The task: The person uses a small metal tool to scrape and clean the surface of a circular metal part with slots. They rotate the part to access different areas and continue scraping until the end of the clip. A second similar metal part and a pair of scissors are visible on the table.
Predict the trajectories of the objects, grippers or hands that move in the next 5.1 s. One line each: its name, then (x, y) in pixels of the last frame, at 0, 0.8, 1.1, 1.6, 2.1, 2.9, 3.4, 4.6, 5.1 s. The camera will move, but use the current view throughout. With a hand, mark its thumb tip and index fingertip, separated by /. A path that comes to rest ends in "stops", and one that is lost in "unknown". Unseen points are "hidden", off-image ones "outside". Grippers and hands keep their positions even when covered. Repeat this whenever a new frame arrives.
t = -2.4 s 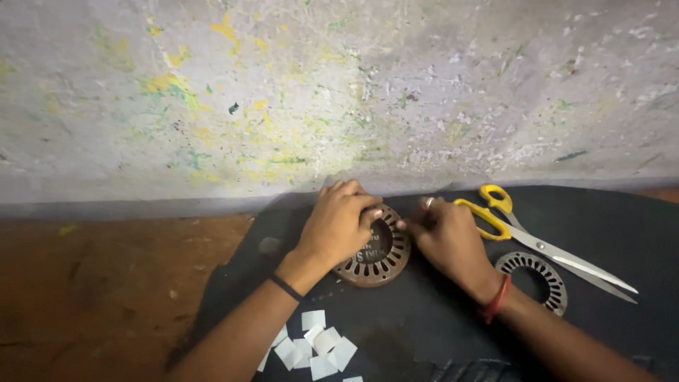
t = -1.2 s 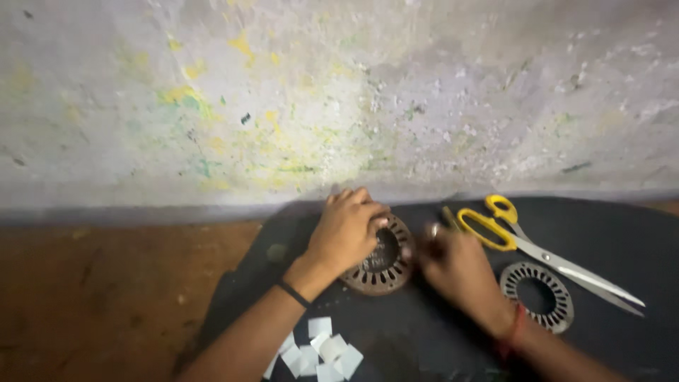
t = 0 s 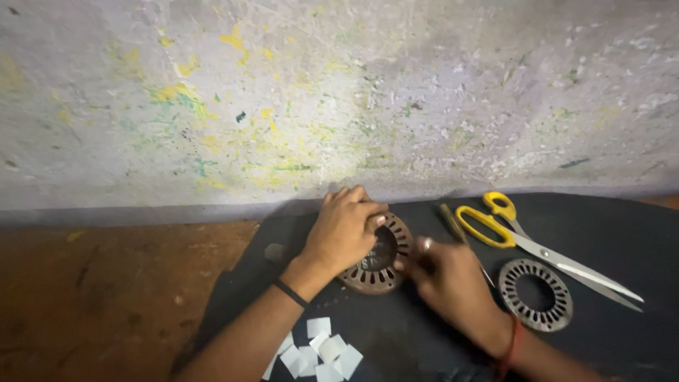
small dark scraping tool: (408, 260) (410, 234) (410, 245) (396, 277) (409, 242) (396, 281) (444, 226) (417, 230) (411, 256)
left hand: (380, 219)/(385, 210) (387, 227)/(385, 212) (389, 230)/(388, 212) (390, 228)/(390, 213) (388, 231)/(391, 214) (391, 236)/(396, 216) (377, 223)/(374, 190) (384, 220)/(388, 212) (385, 220)/(388, 211)
right hand: (398, 251)/(412, 248) (401, 245)/(425, 248) (402, 250)/(418, 250) (387, 267)/(397, 264) (398, 251)/(417, 254) (385, 284)/(399, 278) (430, 233)/(444, 242) (403, 238)/(422, 241) (400, 254)/(417, 253)

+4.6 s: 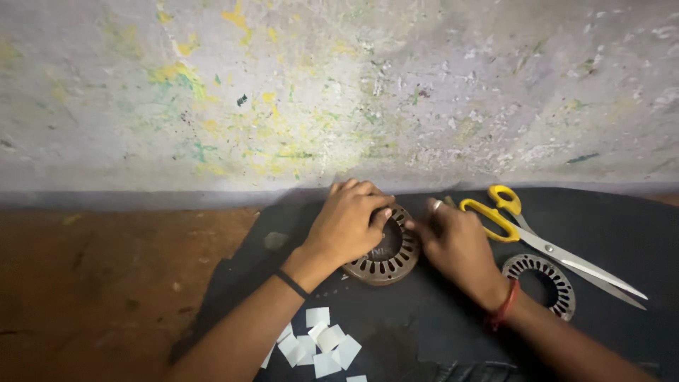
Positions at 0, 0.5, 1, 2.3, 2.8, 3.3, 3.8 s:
small dark scraping tool: (419, 223) (413, 250) (407, 262) (411, 248) (405, 264) (423, 236) (421, 238)
right hand: (405, 231)/(425, 234) (401, 247)/(419, 247) (402, 253)/(407, 245) (403, 250)/(415, 246) (399, 253)/(406, 247) (412, 242)/(426, 235) (408, 245)/(426, 245)

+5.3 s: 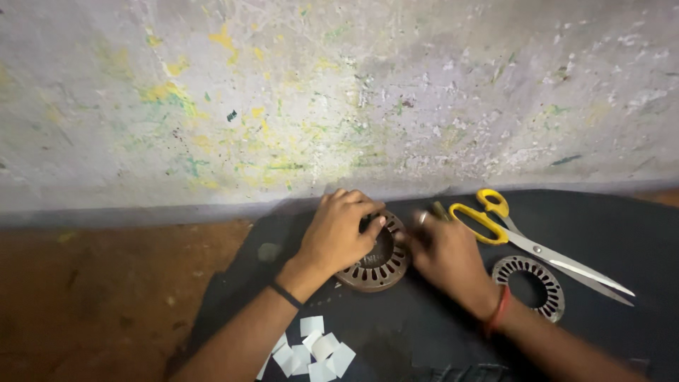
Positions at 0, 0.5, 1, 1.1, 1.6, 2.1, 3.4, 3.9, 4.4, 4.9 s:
small dark scraping tool: (408, 235) (403, 268) (405, 233) (402, 265) (406, 223) (402, 269) (446, 219) (437, 226) (414, 242) (407, 247)
left hand: (381, 222)/(381, 211) (383, 223)/(381, 210) (382, 221)/(382, 210) (382, 220)/(381, 208) (382, 224)/(381, 212) (380, 222)/(380, 210) (395, 248)/(395, 210) (379, 227)/(368, 197) (384, 226)/(379, 214) (384, 229)/(379, 214)
right hand: (396, 242)/(414, 241) (391, 261)/(401, 255) (399, 236)/(410, 237) (393, 258)/(397, 246) (398, 236)/(413, 230) (391, 262)/(397, 250) (454, 196)/(446, 218) (435, 203)/(435, 239) (405, 253)/(412, 245) (394, 249)/(412, 246)

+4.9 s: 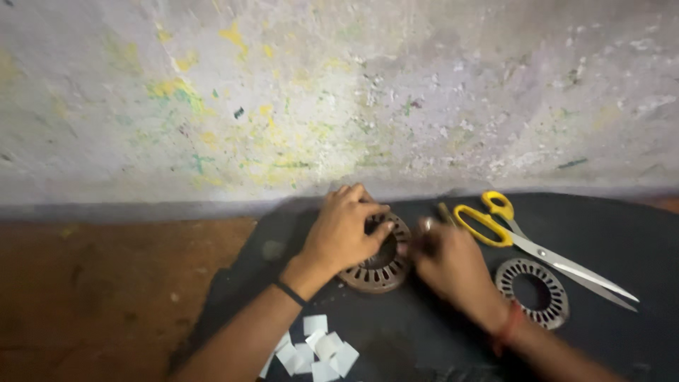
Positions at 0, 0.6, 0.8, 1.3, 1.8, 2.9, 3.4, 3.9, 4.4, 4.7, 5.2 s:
small dark scraping tool: (413, 245) (414, 252) (417, 226) (414, 257) (413, 228) (453, 233) (425, 222) (417, 247) (418, 239) (418, 246) (416, 235)
left hand: (389, 227)/(385, 212) (391, 223)/(386, 210) (389, 222)/(388, 210) (388, 223)/(386, 210) (382, 219)/(385, 209) (380, 218)/(384, 205) (375, 220)/(382, 207) (382, 218)/(385, 207) stops
right hand: (399, 247)/(418, 245) (402, 246)/(418, 246) (405, 232)/(430, 234) (402, 251)/(418, 253) (402, 236)/(424, 237) (435, 234)/(448, 243) (413, 226)/(417, 224) (408, 250)/(416, 248) (411, 235)/(423, 237) (411, 245)/(422, 244) (410, 236)/(418, 239)

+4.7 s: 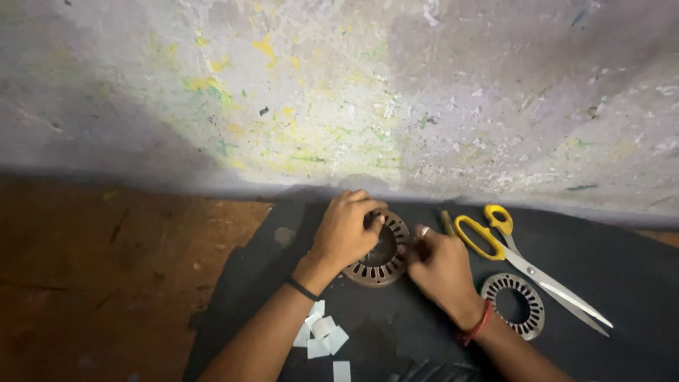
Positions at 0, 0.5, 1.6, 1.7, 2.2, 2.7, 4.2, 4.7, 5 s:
rusty slotted metal ring: (376, 247) (374, 248) (378, 248) (375, 248) (377, 249) (374, 249) (382, 225) stops
small dark scraping tool: (411, 246) (411, 236) (411, 238) (410, 236) (413, 241) (407, 252) (418, 263) (394, 241) (393, 253)
left hand: (382, 217)/(384, 207) (381, 217)/(383, 207) (384, 215)/(385, 205) (383, 214)/(385, 205) (387, 211)/(386, 202) (386, 212)/(386, 201) (389, 220)/(380, 192) stops
right hand: (405, 245)/(415, 245) (405, 236)/(412, 240) (402, 244)/(416, 246) (399, 241)/(416, 243) (401, 242)/(420, 245) (397, 249)/(412, 249) (417, 284)/(424, 248) (383, 253)/(390, 240) (363, 280)/(371, 244)

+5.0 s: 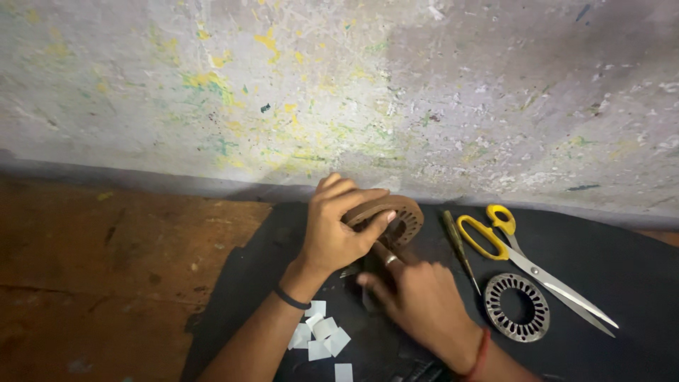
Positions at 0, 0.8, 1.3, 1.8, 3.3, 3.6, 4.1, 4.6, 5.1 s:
left hand: (392, 214)/(383, 189) (396, 213)/(388, 194) (397, 211)/(388, 192) (398, 213)/(388, 185) (397, 199)/(398, 195) stops
right hand: (364, 280)/(372, 243) (364, 294)/(371, 260) (380, 281)/(388, 283) (383, 282)/(383, 261) (380, 265)/(379, 258) (380, 268)/(375, 259) (386, 274)/(379, 261) (388, 280)/(369, 246) (387, 277)/(371, 247)

